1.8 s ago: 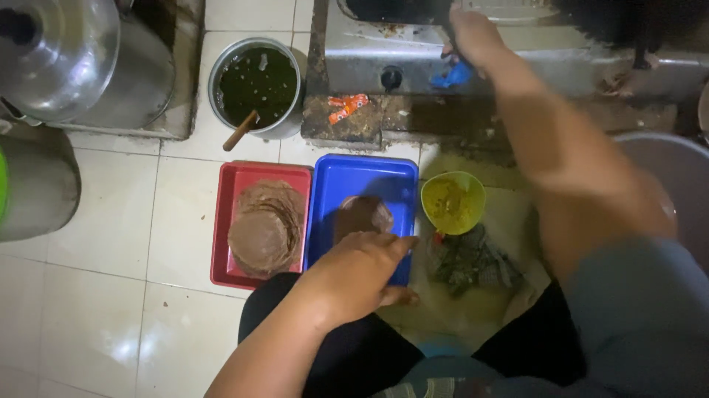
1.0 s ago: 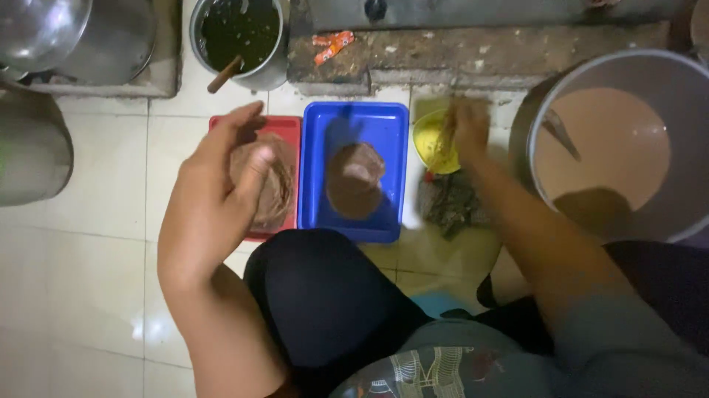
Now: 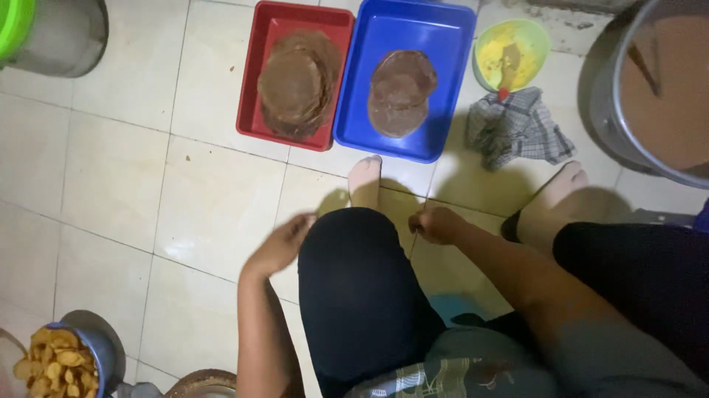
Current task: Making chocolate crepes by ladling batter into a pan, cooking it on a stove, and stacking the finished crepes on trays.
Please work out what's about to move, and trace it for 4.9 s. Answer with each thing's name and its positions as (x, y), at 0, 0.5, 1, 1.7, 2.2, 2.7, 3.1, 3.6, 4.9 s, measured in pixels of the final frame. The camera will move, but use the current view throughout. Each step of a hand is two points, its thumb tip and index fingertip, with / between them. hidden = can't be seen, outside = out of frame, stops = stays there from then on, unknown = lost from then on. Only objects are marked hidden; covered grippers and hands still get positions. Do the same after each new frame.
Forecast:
chocolate crepe: (404, 80) (404, 80) (404, 80) (394, 105) (384, 98) (281, 115) (272, 108) (280, 106) (280, 106)
chocolate crepe: (397, 117) (397, 117) (397, 117) (397, 117) (397, 117) (397, 117) (397, 117) (382, 120) (370, 106)
left hand: (310, 223)/(311, 212) (307, 173)/(308, 169) (355, 143)/(355, 141) (381, 114)/(381, 99) (379, 123)/(377, 117) (263, 128)/(262, 114) (284, 112)/(274, 89) (355, 117)/(358, 95) (361, 123)/(357, 116)
right hand: (420, 229)/(414, 230) (407, 134)/(406, 135) (412, 86)/(411, 74) (412, 102)/(412, 93) (417, 106)/(413, 96) (302, 107)/(298, 94) (356, 89)/(354, 80) (418, 115)/(419, 103) (391, 108)/(390, 101)

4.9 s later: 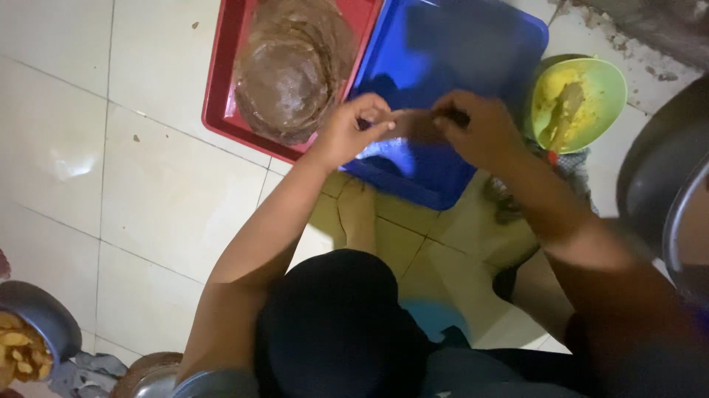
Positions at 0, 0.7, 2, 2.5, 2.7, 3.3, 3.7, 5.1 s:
chocolate crepe: (412, 124) (273, 73) (286, 91) (274, 84) (274, 87) (286, 86) (283, 78) hidden
left hand: (390, 130)/(387, 120) (213, 50)/(185, 26) (289, 53)/(285, 43) (319, 88)/(303, 43) (324, 94)/(306, 47) (245, 86)/(246, 85) (256, 97)/(253, 91) (150, 190)/(170, 177)
right hand: (437, 122)/(436, 110) (297, 25)/(303, 16) (308, 65)/(313, 56) (333, 83)/(334, 76) (349, 107)/(351, 105) (398, 127)/(400, 124) (319, 126)/(309, 118) (666, 164)/(660, 143)

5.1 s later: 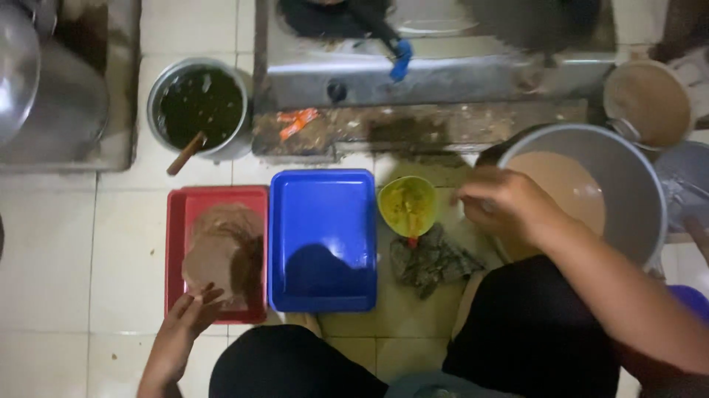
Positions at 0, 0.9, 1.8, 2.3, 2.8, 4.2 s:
left hand: (196, 297)/(207, 290) (480, 333)/(480, 285) (497, 349)/(504, 292) (501, 345)/(506, 290) (512, 352)/(510, 301) (501, 327)/(492, 286)
right hand: (468, 205)/(457, 196) (513, 183)/(507, 167) (516, 166)/(510, 149) (504, 170)/(499, 154) (494, 176)/(490, 159) (486, 164)/(483, 152)

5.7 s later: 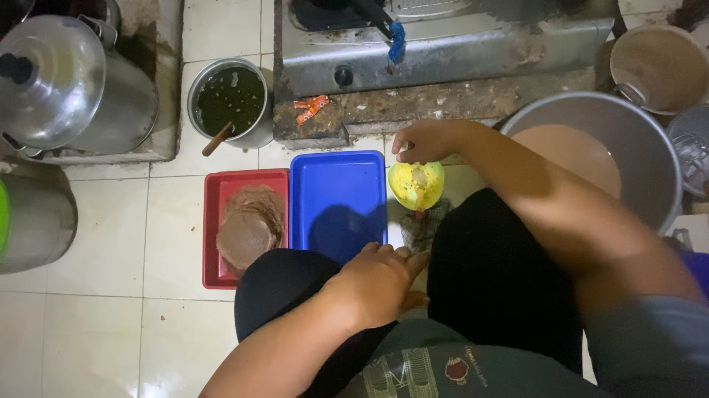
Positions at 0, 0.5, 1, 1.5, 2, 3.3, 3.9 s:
black frying pan with frayed cloth on handle: outside outside outside outside outside (318, 151) (314, 177)
left hand: (426, 301)/(425, 255) (422, 298)/(421, 257) (416, 292)/(414, 247) (419, 305)/(414, 255) (418, 307)/(410, 256) (403, 377)/(402, 321) (400, 372)/(399, 318)
right hand: (399, 161)/(396, 156) (402, 161)/(400, 156) (520, 16)/(509, 16) outside (565, 15)/(549, 22) (388, 191)/(383, 181) (381, 206)/(375, 182)

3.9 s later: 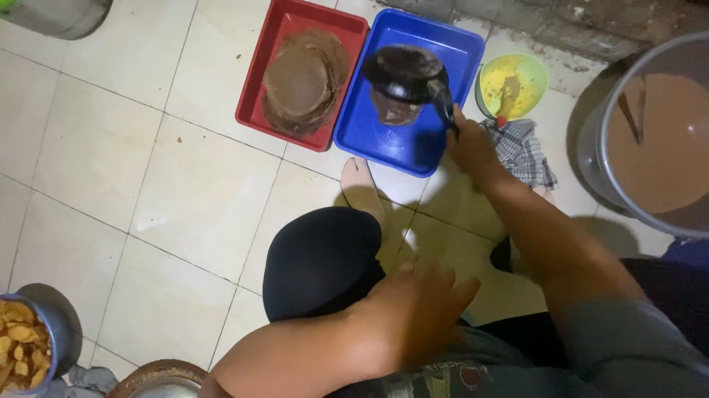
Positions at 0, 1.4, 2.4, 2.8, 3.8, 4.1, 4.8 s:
black frying pan with frayed cloth on handle: (403, 73) outside (482, 16) (492, 6) (517, 3) outside outside
chocolate crepe: (395, 106) (438, 116) stops
butter brush with red-tipped handle: (507, 99) (516, 86) (509, 6) (522, 12) (489, 38) (480, 45) (492, 122)
left hand: (464, 345)/(474, 286) (395, 62)/(385, 85) (439, 91)/(427, 109) (444, 88)/(428, 106) (459, 83)/(439, 95) (445, 77)/(435, 85) (489, 67)/(470, 88)
right hand: (450, 136)/(455, 104) (487, 115)/(509, 101) (513, 43)/(509, 24) (539, 42)/(521, 44) (562, 35)/(566, 6) (510, 81)/(501, 54) (586, 108)/(583, 98)

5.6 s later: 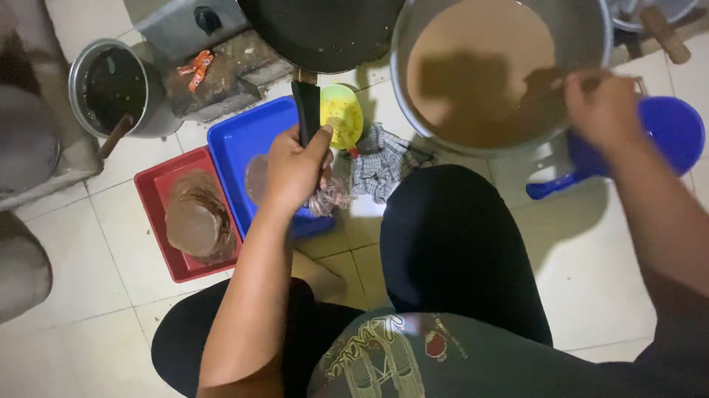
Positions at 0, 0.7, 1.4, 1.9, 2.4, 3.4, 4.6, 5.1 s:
black frying pan with frayed cloth on handle: (323, 24) (326, 43) (337, 41) (360, 39) (375, 39) (383, 55) (408, 64) (398, 50)
long metal ladle: (548, 86) (501, 97) (474, 102) (502, 77) (550, 55) (570, 74) (503, 35) (680, 21)
left hand: (329, 127)/(326, 145) (332, 136)/(329, 155) (342, 129)/(343, 141) (353, 124)/(350, 132) (360, 127)/(353, 130) (380, 132)/(375, 152) (395, 136)/(380, 155) (399, 149)/(393, 161)
right hand: (569, 84)/(568, 89) (516, 114)/(515, 114) (491, 134)/(489, 128) (539, 80)/(534, 83) (645, 53)/(624, 72) outside/(690, 82) (613, 27)/(589, 49) outside

